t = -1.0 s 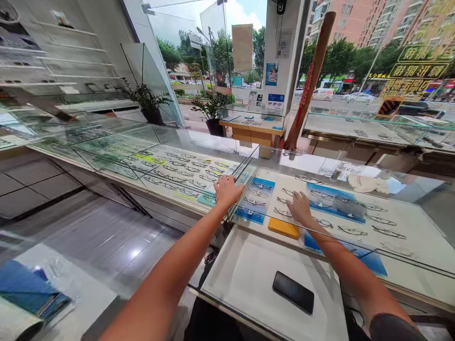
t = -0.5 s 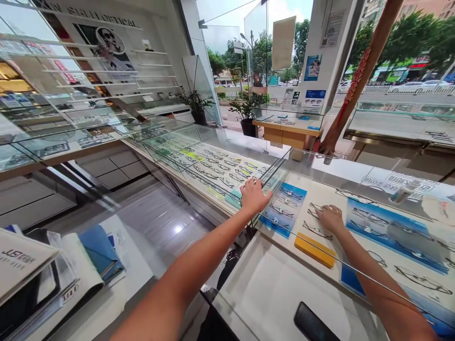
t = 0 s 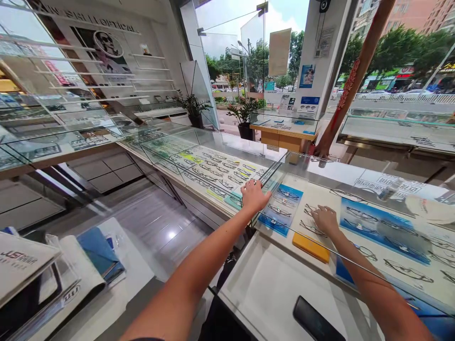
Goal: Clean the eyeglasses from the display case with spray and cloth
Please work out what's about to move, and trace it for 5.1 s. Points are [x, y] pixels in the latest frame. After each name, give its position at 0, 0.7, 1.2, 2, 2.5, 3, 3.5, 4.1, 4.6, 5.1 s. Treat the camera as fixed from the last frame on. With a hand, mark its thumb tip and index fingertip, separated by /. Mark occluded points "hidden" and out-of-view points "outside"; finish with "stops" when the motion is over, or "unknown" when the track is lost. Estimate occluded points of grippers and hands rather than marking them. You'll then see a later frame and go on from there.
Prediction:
right hand: [312, 212]/[315, 213] [302, 295]/[321, 310] [347, 205]/[347, 201] [341, 256]/[329, 237] [318, 250]/[320, 237] [318, 204]/[320, 200] [318, 201]/[319, 199] [321, 205]/[319, 208] [314, 203]/[313, 202] [272, 219]/[274, 218]

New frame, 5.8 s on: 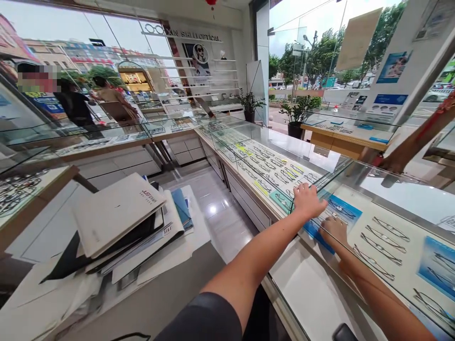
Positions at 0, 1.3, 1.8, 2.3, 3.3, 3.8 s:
thin dark-framed eyeglasses: hidden hidden [329, 305] [350, 216] [343, 213] [337, 213]
purple-framed eyeglasses: hidden hidden [328, 297] [353, 211] [347, 203] [353, 202]
right hand: [322, 227]/[322, 230] [324, 233]/[326, 238] [346, 321]/[350, 330] [372, 226]/[369, 231] [362, 203]/[357, 210] [349, 217]/[347, 213]

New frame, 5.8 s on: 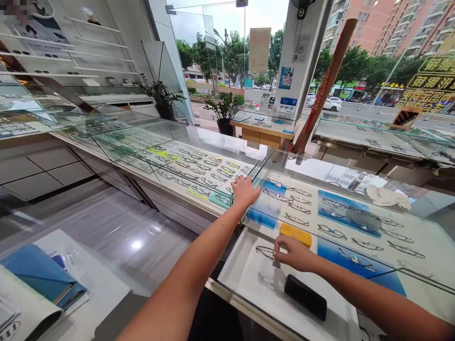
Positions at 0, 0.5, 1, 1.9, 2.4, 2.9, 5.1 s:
black-framed eyeglasses: [268, 253] [290, 173] [284, 169] [280, 171] [280, 170] [279, 173] [284, 167]
right hand: [278, 255]/[278, 256] [296, 177]/[298, 180] [287, 171]/[288, 173] [284, 165]/[286, 174] [283, 172]/[284, 174] [285, 172]/[284, 172] [328, 246]/[329, 223]

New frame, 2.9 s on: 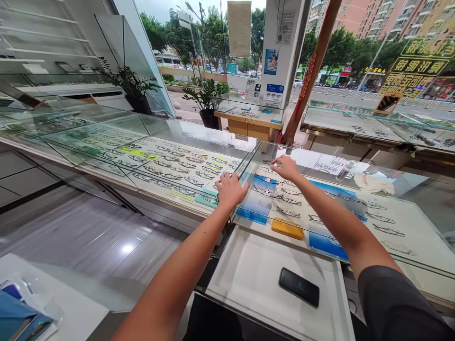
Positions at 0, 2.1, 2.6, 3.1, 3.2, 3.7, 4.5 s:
thin dark-framed eyeglasses: [265, 192] [265, 192] [265, 192] [265, 192] [265, 192] [268, 191] [294, 176]
right hand: [273, 167]/[273, 167] [319, 239]/[320, 217] [316, 238]/[319, 213] [321, 245]/[322, 214] [321, 244]/[323, 214] [321, 239]/[324, 214] [324, 232]/[320, 215]

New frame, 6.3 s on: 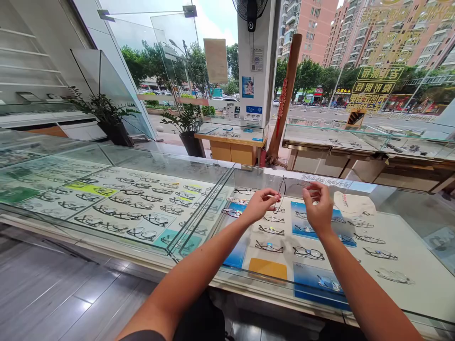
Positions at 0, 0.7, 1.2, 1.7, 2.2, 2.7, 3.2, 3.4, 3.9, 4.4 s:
thin dark-framed eyeglasses: [280, 195] [277, 190] [280, 190] [287, 193] [330, 177] [367, 174] [362, 174] [349, 172] [289, 193] [279, 203]
small spray bottle: [323, 194] [323, 194] [323, 194] [323, 194] [323, 194] [323, 194] [318, 192] [298, 189] [259, 191] [262, 195]
left hand: [282, 196]/[278, 199] [277, 190]/[274, 191] [280, 194]/[277, 194] [288, 198]/[283, 198] [306, 187]/[300, 177] [331, 203]/[312, 180] [324, 196]/[321, 195] [308, 185]/[301, 194] [257, 173]/[263, 196] [269, 184]/[268, 202]
right hand: [305, 190]/[309, 183] [291, 199]/[286, 198] [282, 204]/[281, 192] [282, 205]/[280, 197] [320, 183]/[318, 176] [355, 178]/[354, 171] [351, 179]/[348, 172] [340, 179]/[336, 174] [287, 199]/[281, 199] [282, 206]/[274, 206]

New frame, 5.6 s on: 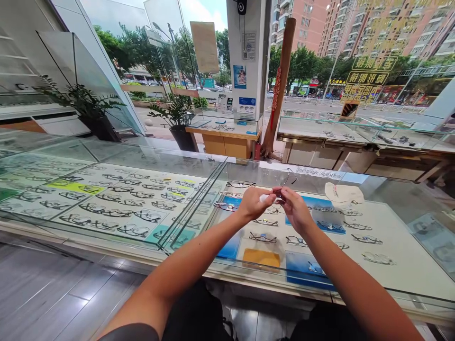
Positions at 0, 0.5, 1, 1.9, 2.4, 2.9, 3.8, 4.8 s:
thin dark-framed eyeglasses: [284, 188] [284, 185] [296, 181] [362, 168] [362, 164] [339, 168] [296, 176] [283, 184]
small spray bottle: [265, 198] [252, 185] [215, 170] stops
beige cleaning cloth: [344, 194] [344, 194] [344, 194] [344, 194] [334, 188] [309, 210] [263, 204] [265, 192]
left hand: [276, 194]/[263, 205] [259, 177]/[254, 193] [221, 174]/[219, 172] [311, 189]/[312, 188] [334, 198]/[334, 198] [297, 189]/[293, 196] [266, 194]/[266, 191] [274, 184]/[271, 183]
right hand: [281, 190]/[275, 191] [283, 188]/[275, 188] [299, 180]/[291, 178] [369, 165]/[362, 161] [356, 164]/[348, 162] [339, 166]/[332, 164] [296, 181]/[291, 179] [286, 195]/[277, 194]

